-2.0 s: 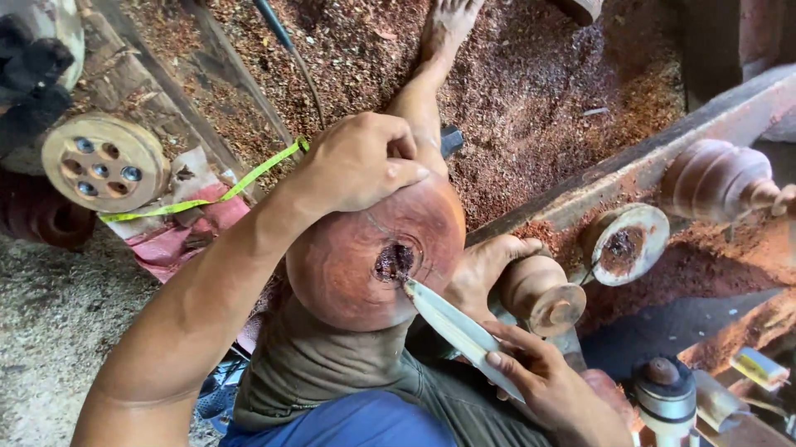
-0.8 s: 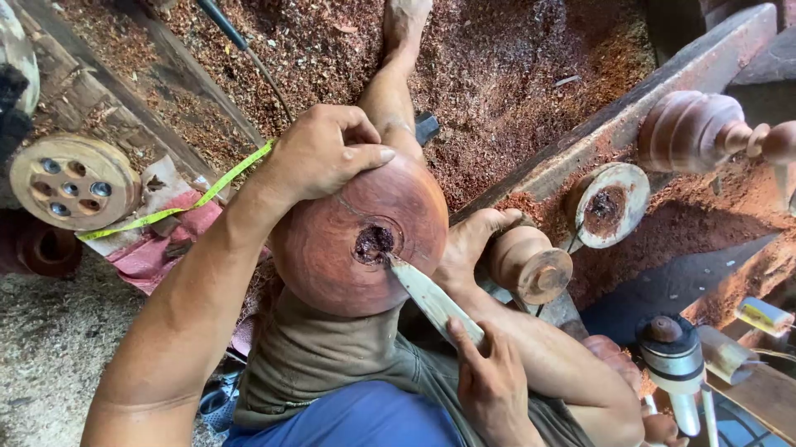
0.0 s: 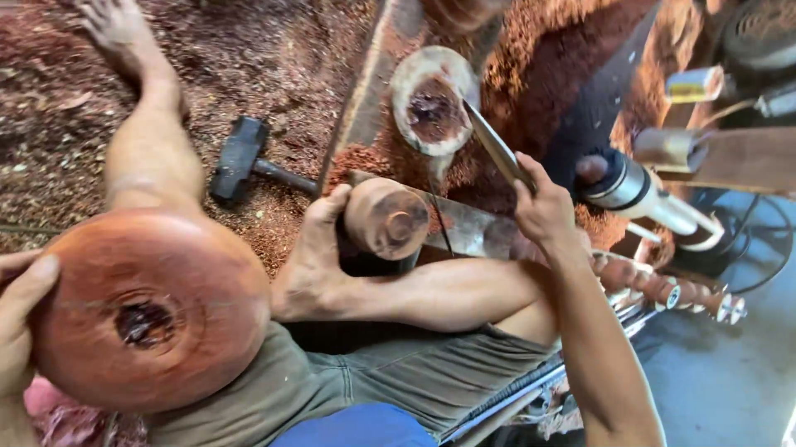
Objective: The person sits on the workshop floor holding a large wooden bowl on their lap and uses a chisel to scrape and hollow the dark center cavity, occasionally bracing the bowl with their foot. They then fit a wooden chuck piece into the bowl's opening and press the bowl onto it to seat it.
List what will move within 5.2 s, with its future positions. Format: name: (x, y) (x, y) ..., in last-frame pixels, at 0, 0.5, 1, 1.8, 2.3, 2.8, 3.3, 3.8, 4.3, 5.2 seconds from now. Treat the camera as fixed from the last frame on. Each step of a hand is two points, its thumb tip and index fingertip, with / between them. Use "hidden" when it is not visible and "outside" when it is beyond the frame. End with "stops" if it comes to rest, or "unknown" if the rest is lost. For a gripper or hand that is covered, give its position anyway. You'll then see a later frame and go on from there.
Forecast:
large reddish wooden bowl: (149, 310) (144, 313) (153, 315) (167, 313) (153, 301) (144, 298) (146, 293) (145, 288) (139, 285) (183, 286)
pale pointed chisel-like blade: (498, 149) (481, 156) (468, 163) (508, 203) (315, 299) (286, 297) (288, 291) (302, 304) (303, 308) (499, 160)
left hand: (47, 269)/(50, 266) (42, 262)/(45, 259) (55, 272)/(53, 264) (79, 259)/(71, 249) (79, 242)/(74, 233) (67, 245)/(66, 233) (71, 240)/(73, 231) (70, 238)/(69, 226) (59, 234)/(61, 224) (97, 294)/(101, 272)
right hand: (517, 181)/(521, 153) (503, 186)/(502, 157) (493, 186)/(487, 163) (539, 231)/(517, 202) (365, 333)/(345, 302) (337, 338)/(308, 317) (335, 343)/(308, 321) (343, 359)/(320, 335) (344, 366)/(320, 340) (518, 203)/(522, 177)

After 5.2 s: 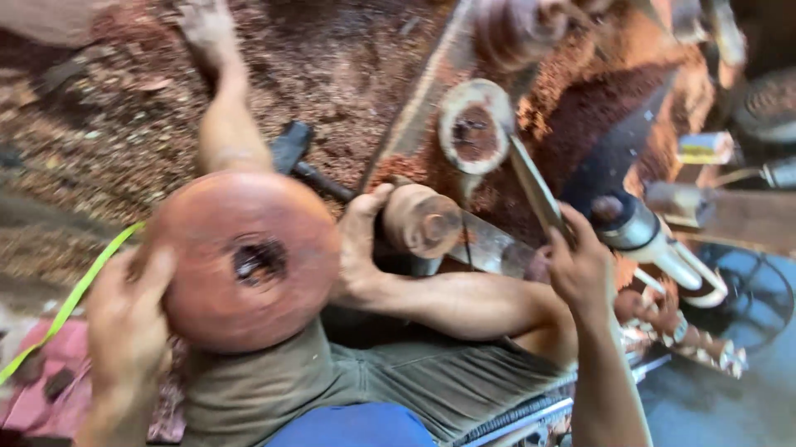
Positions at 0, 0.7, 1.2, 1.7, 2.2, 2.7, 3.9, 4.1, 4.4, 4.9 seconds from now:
large reddish wooden bowl: (244, 261) (202, 272) (210, 275) (223, 254) (221, 265) (222, 260) (236, 250) (245, 251) (245, 256) (235, 255)
pale pointed chisel-like blade: (537, 189) (509, 178) (503, 185) (460, 247) (326, 253) (342, 250) (381, 277) (505, 204) (515, 193) (511, 195)
left hand: (176, 254)/(177, 237) (125, 220)/(141, 216) (134, 225)/(147, 212) (124, 239)/(124, 220) (175, 208)/(184, 194) (180, 202)/(187, 187) (188, 195)/(194, 181) (188, 196)/(190, 180) (186, 201)/(188, 184) (181, 201)/(182, 186)
right hand: (552, 229)/(558, 206) (527, 205)/(530, 184) (525, 208)/(517, 190) (501, 270)/(490, 250) (378, 277)/(352, 259) (386, 281)/(363, 262) (422, 324)/(407, 285) (533, 258)/(533, 233) (532, 225)/(538, 198) (528, 227)/(531, 200)

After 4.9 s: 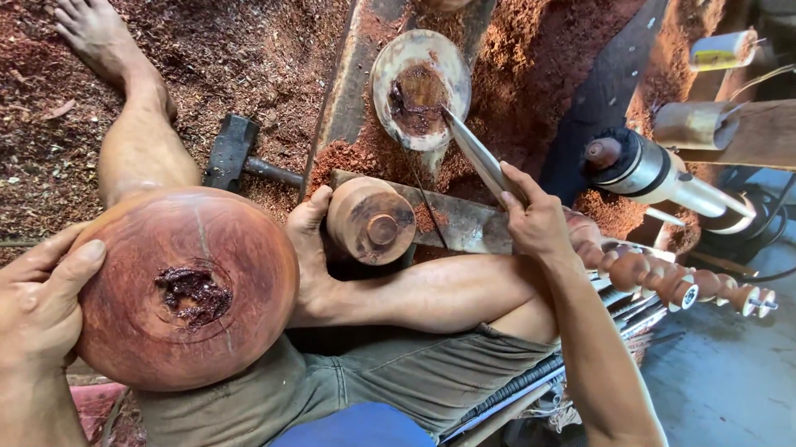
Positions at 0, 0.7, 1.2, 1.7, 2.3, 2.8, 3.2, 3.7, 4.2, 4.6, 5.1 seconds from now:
large reddish wooden bowl: (182, 288) (181, 289) (184, 288) (185, 291) (177, 295) (151, 300) (152, 299) (155, 294) (155, 288) (183, 278) (184, 282)
pale pointed chisel-like blade: (481, 159) (464, 170) (464, 161) (450, 170) (426, 238) (298, 297) (302, 295) (302, 292) (303, 300) (397, 281) (494, 108)
left hand: (99, 248)/(100, 228) (96, 246)/(98, 226) (100, 246)/(99, 228) (99, 250)/(97, 227) (93, 251)/(108, 231) (78, 257)/(88, 234) (82, 255)/(90, 229) (80, 250)/(93, 226) (84, 243)/(97, 221) (96, 235)/(105, 214) (81, 303)/(87, 291)
right hand: (505, 193)/(505, 161) (495, 199)/(487, 170) (493, 194)/(486, 164) (479, 198)/(471, 170) (474, 288)/(460, 265) (346, 343)/(321, 316) (344, 344)/(313, 319) (343, 342)/(314, 315) (347, 353)/(317, 325) (438, 349)/(429, 320) (532, 139)/(527, 116)

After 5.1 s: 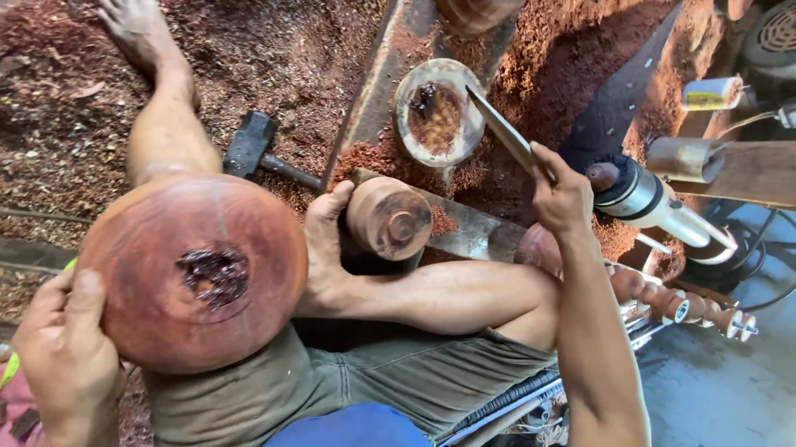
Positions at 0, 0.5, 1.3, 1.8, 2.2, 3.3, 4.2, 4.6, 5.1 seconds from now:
pale pointed chisel-like blade: (504, 133) (476, 162) (467, 160) (457, 169) (420, 254) (300, 356) (301, 358) (345, 359) (481, 185)
left hand: (93, 285)/(98, 273) (85, 267)/(101, 254) (90, 264)/(95, 248) (91, 263)/(92, 248) (91, 275)/(102, 261) (117, 311)/(121, 308) (115, 311)/(118, 300) (116, 309)/(119, 298) (77, 278)/(95, 267)
right hand: (537, 165)/(535, 144) (512, 189)/(504, 169) (502, 184)/(496, 165) (489, 190)/(482, 171) (450, 325)/(443, 299) (328, 422)/(317, 378) (351, 420)/(337, 373) (391, 382)/(368, 354) (480, 236)/(495, 201)

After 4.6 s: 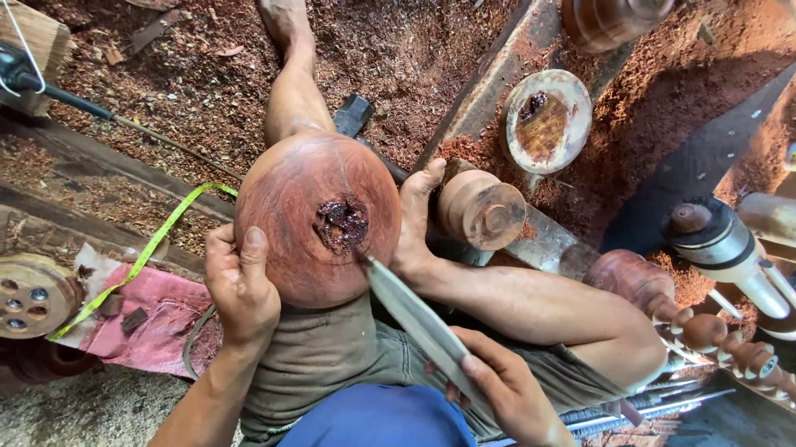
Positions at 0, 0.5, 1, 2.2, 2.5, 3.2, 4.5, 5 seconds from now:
large reddish wooden bowl: (317, 220) (300, 228) (301, 225) (272, 250) (274, 250) (289, 234) (283, 225) (259, 232)
pale pointed chisel-like blade: (427, 330) (572, 200) (545, 192) (533, 195) stops
tan turned wooden chuck piece: (481, 210) (481, 210) (481, 210) (444, 239) (437, 250) (376, 255) (299, 226) (224, 257)
left hand: (252, 234)/(251, 227) (216, 203)/(228, 198) (215, 202)/(235, 202) (219, 283)/(226, 231) (229, 261)/(249, 237) (299, 277)/(290, 288) (259, 209)/(270, 193) (246, 238)/(173, 149)
right hand: (465, 363)/(442, 333) (559, 250)/(583, 219) (524, 242)/(561, 202) (461, 271)/(469, 211) (437, 285)/(463, 204) (370, 317)/(395, 205) (285, 246)/(272, 225) (314, 111)/(300, 79)

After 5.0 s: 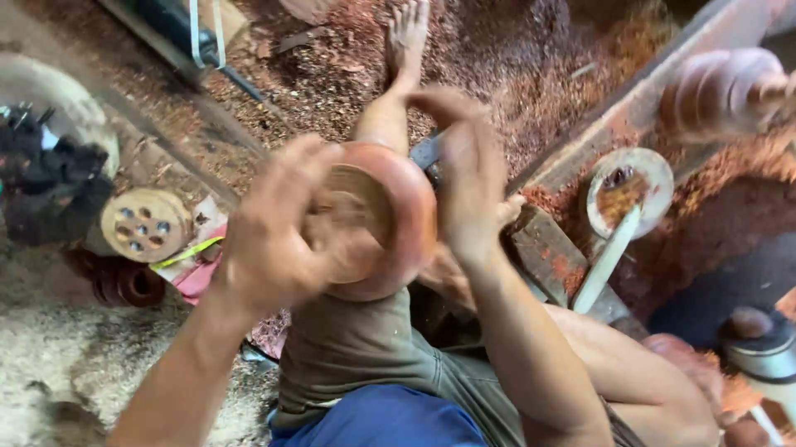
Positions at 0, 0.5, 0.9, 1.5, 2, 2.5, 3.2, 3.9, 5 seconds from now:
large reddish wooden bowl: (368, 221) (388, 226) (400, 210) (412, 202) (424, 194) (418, 195) (395, 247) (411, 227) (409, 234)
tan turned wooden chuck piece: (330, 233) (369, 229) (390, 223) (390, 216) (367, 212) (394, 205) (375, 248) (359, 241) (403, 243)
left hand: (360, 223)/(321, 134) (411, 214)/(386, 172) (423, 261)/(441, 204) (426, 253)/(435, 199) (393, 187)/(395, 172) (425, 242)/(439, 186) (403, 227)/(399, 215) (404, 296)/(426, 283) (440, 246)/(438, 203)
right hand: (443, 132)/(435, 101) (433, 188)/(420, 197) (441, 186)/(424, 189) (447, 179)/(431, 180) (451, 178)/(440, 175) (452, 182)/(439, 183) (453, 241)/(413, 243) (472, 231)/(429, 221) (472, 237)/(430, 231)

